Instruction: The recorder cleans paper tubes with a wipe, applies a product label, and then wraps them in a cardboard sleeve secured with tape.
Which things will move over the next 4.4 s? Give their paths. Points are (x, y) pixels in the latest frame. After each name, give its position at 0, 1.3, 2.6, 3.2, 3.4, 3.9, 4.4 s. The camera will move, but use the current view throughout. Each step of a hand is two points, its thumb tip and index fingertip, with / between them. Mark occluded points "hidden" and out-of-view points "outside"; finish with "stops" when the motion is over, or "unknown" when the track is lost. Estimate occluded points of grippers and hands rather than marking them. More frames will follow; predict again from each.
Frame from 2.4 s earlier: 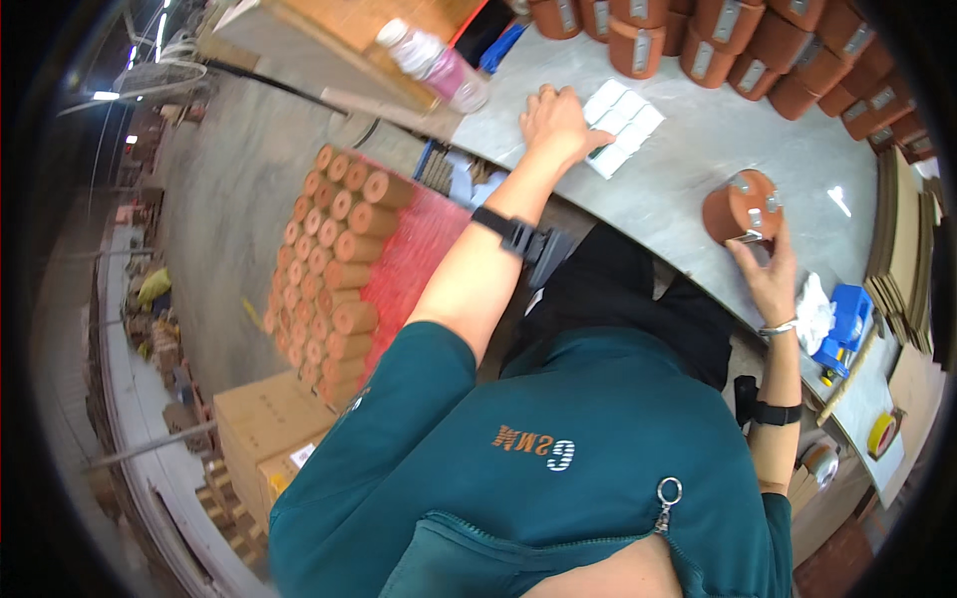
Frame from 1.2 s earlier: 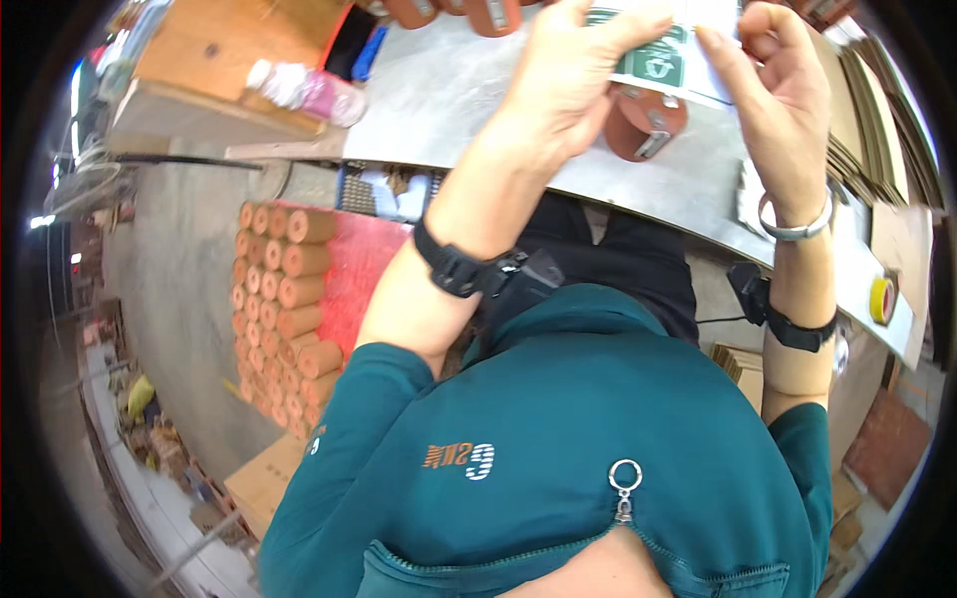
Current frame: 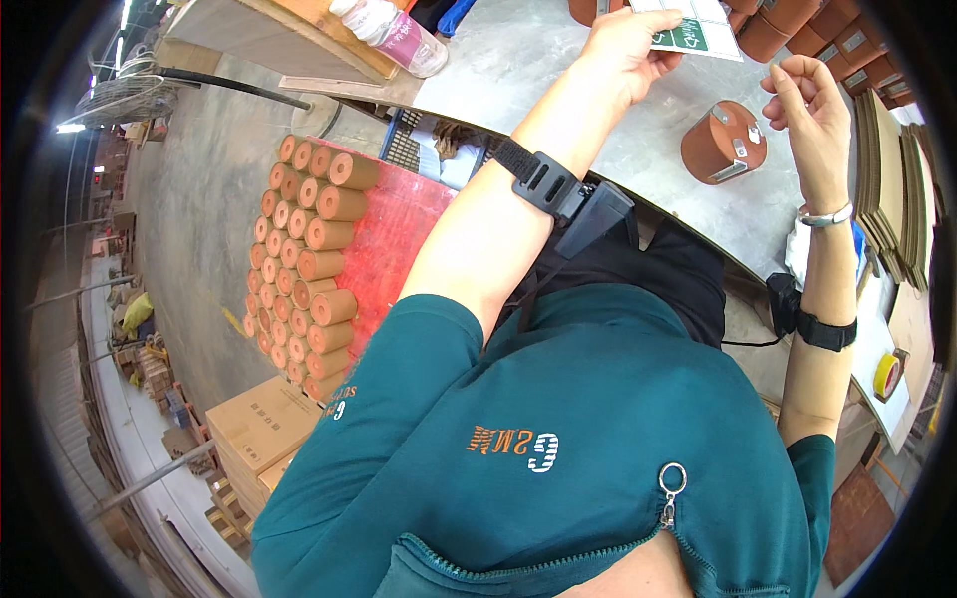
white label sheet: (689, 25) (583, 55) (771, 340) (767, 334) (758, 331) (758, 327) (776, 283)
green product label: (689, 34) (581, 92) hidden hidden hidden hidden hidden
left hand: (667, 12)/(668, 6) (586, 84)/(589, 49) (809, 325)/(821, 304) (804, 310)/(819, 288) (792, 301)/(810, 285) (791, 295)/(806, 283) (800, 243)/(797, 258)
right hand: (776, 70)/(774, 63) (870, 114)/(865, 116) unknown

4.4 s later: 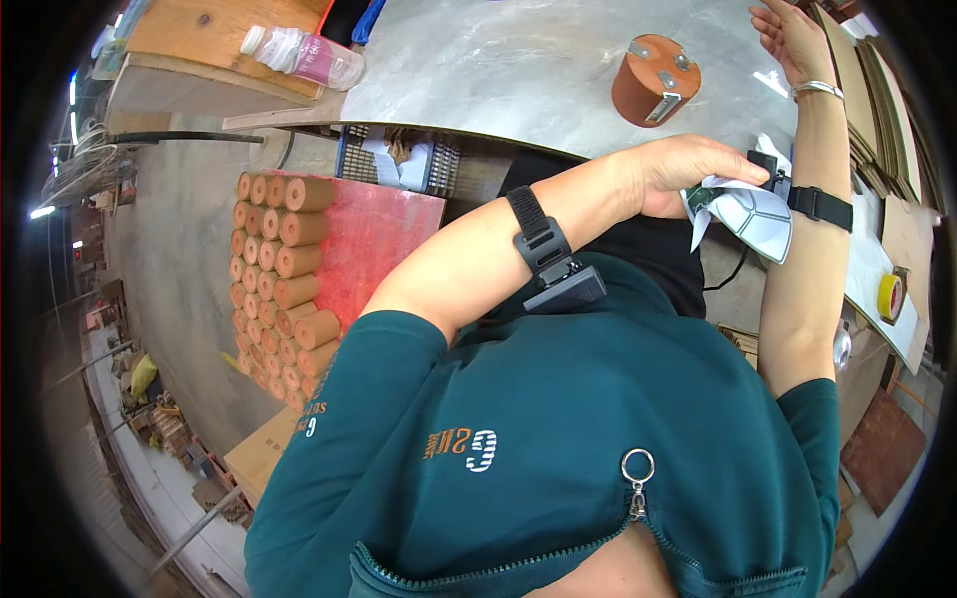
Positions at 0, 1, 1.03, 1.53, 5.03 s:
white label sheet: (743, 217) (376, 36) (376, 37) (418, 32) hidden
left hand: (761, 167)/(763, 185) (372, 33)/(383, 23) (373, 35)/(384, 25) (400, 37)/(416, 30) (781, 348)/(843, 337)
right hand: outside/(768, 2) (612, 38)/(616, 39) (617, 27)/(620, 28) outside unknown

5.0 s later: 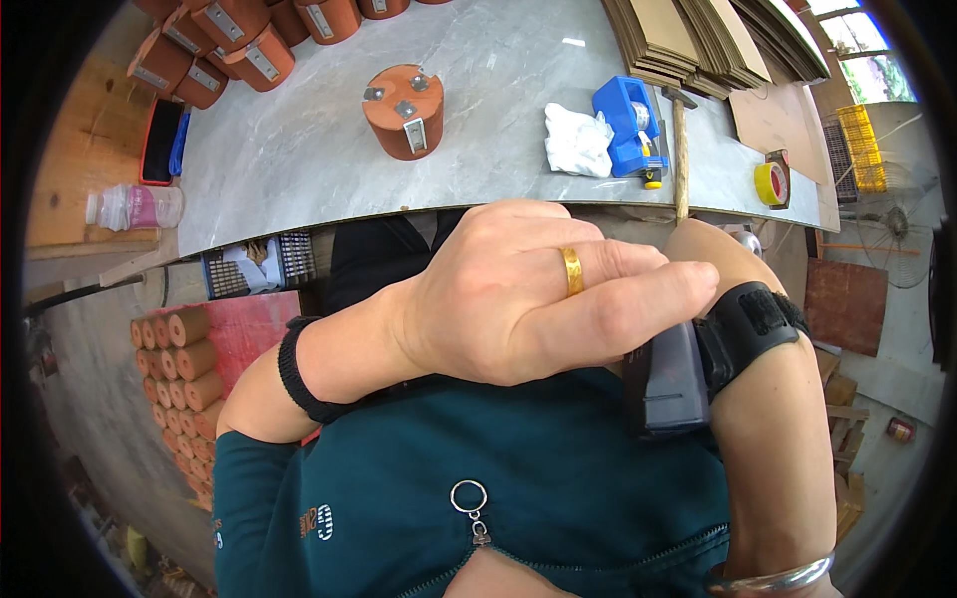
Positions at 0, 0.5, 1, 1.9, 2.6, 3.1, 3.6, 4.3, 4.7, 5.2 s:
white label sheet: hidden (589, 323) (543, 272) (518, 256) (439, 157) (439, 180) (438, 174) (283, 73) (280, 85) (319, 83)
green product label: hidden hidden hidden hidden hidden (411, 252) (406, 223) (294, 119) (299, 126) (345, 125)
left hand: (604, 326)/(666, 290) (606, 299)/(633, 245) (573, 211)/(582, 194) (541, 191)/(540, 205) (397, 102)/(413, 104) (388, 188)/(424, 180) (384, 194)/(380, 201) (292, 132)/(321, 124) (309, 132)/(324, 113) (317, 153)/(346, 141)

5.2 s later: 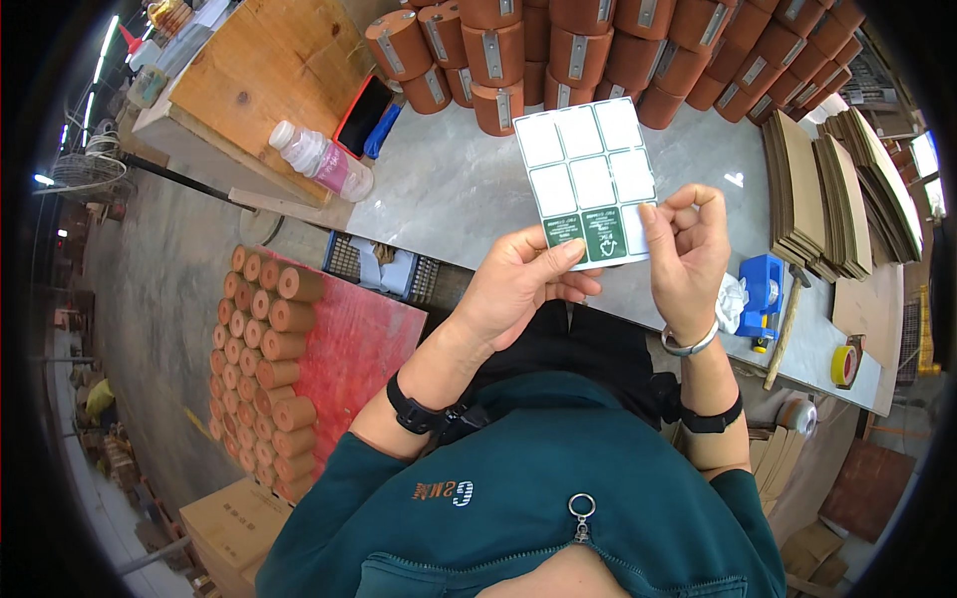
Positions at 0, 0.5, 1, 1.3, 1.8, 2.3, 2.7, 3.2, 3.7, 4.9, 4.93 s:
terracotta tube with metal strips: (627, 221) (627, 221) (627, 221) (627, 221) (627, 221) (627, 221) (627, 221) (627, 221) (618, 239) (621, 256) (622, 256)
white label sheet: (588, 184) (565, 195) (551, 208) (550, 203) (443, 169) stops
green product label: (604, 235) (583, 231) (581, 243) (578, 240) (681, 227) (600, 230) (596, 242) (702, 251) (670, 268) (633, 257) (633, 257)
left hand: (578, 246)/(595, 245) (573, 243)/(574, 238) (585, 249)/(581, 242) (574, 250)/(570, 238) (433, 192)/(420, 190) (598, 229)/(599, 244) (584, 234)/(592, 246) (607, 271)/(570, 195) (622, 224)/(613, 205) (610, 223)/(624, 222) (610, 223)/(624, 222)
right hand: (647, 210)/(668, 202) (594, 267)/(604, 248) (606, 267)/(608, 251) (599, 259)/(603, 250) (689, 211)/(687, 212) (612, 245)/(617, 244) (611, 264)/(628, 244) (714, 246)/(712, 254) (682, 256)/(686, 269) (642, 242)/(647, 258) (642, 243)/(648, 258)

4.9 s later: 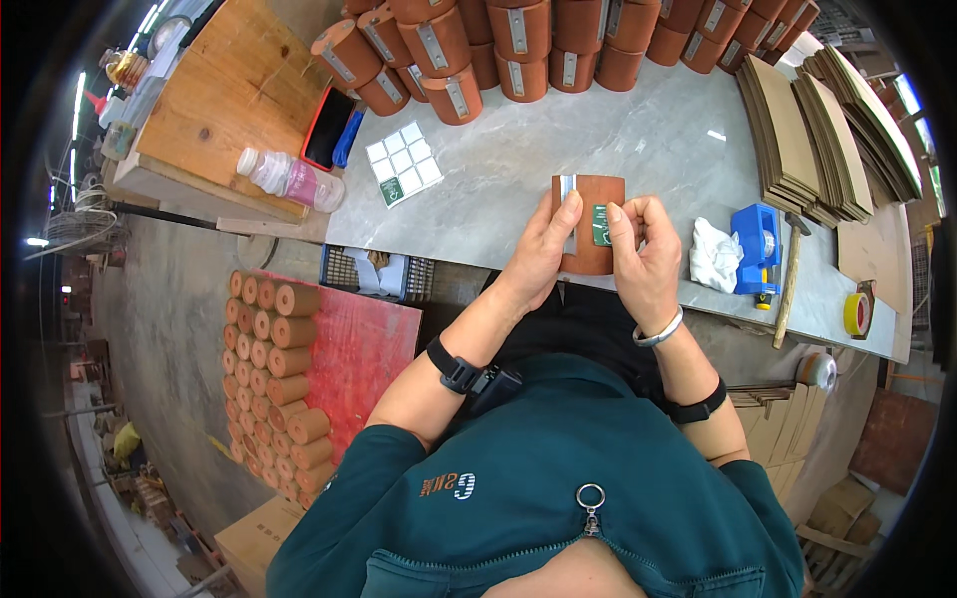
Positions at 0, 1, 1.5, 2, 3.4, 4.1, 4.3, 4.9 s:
terracotta tube with metal strips: (588, 224) (586, 226) (582, 225) (582, 224) (619, 249) (552, 232) (525, 240) (542, 240)
green product label: (604, 224) (601, 226) (603, 222) hidden (627, 251) (537, 231) (514, 241) (536, 242)
brown cardboard sleeve: hidden hidden hidden hidden (808, 114) (801, 122) (790, 122) (799, 135)
left hand: (573, 192)/(593, 189) (573, 197)/(593, 193) (574, 197)/(588, 192) (573, 196)/(591, 193) (617, 267)/(621, 209) (540, 235)/(560, 225) (513, 241)/(537, 229) (533, 248)/(562, 224)

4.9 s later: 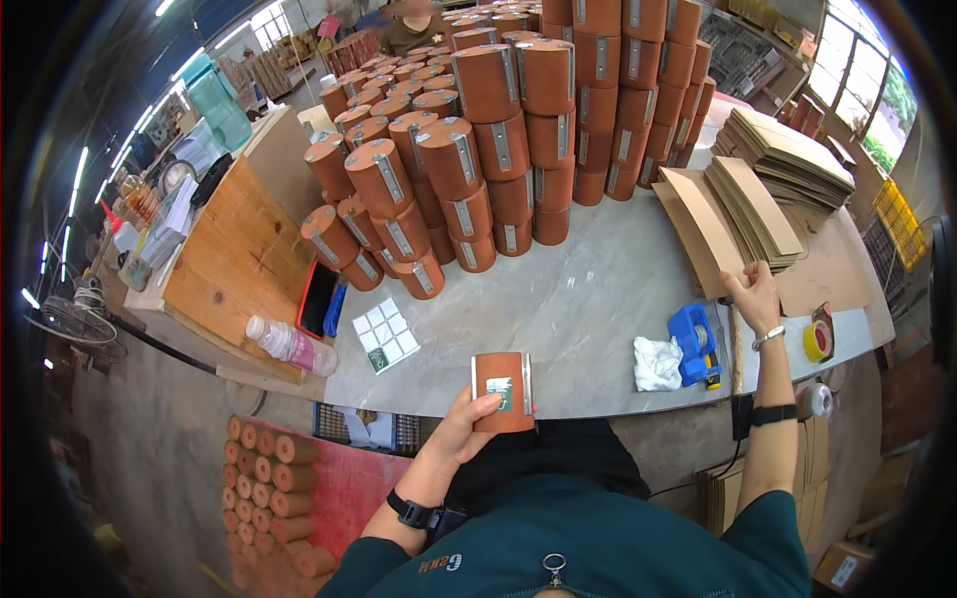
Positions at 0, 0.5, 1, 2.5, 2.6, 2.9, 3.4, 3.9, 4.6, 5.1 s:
terracotta tube with metal strips: (502, 392) (533, 407) (499, 382) (534, 362) (533, 363) (537, 357) (531, 358) (532, 366) hidden hidden
green product label: (499, 393) (529, 410) (515, 391) hidden hidden hidden hidden hidden hidden hidden
brown cardboard sleeve: (706, 232) (556, 365) (537, 374) (514, 353) (513, 353) (515, 361) (514, 358) (515, 365) (495, 343) (520, 353)
left hand: (496, 399)/(519, 375) (526, 412)/(551, 386) (519, 398)/(499, 349) (540, 353)/(538, 337) (539, 352)/(538, 336) (537, 356)/(533, 340) (526, 361)/(522, 346) (516, 356)/(526, 354) (491, 341)/(488, 339) (533, 338)/(527, 339)
right hand: (724, 278)/(748, 275) (587, 450)/(608, 410) (590, 428)/(572, 408) (562, 371)/(561, 364) (560, 368)/(559, 362) (555, 365)/(559, 351) (533, 350)/(532, 326) (541, 347)/(544, 324) (520, 364)/(522, 314) (525, 302)/(525, 320)

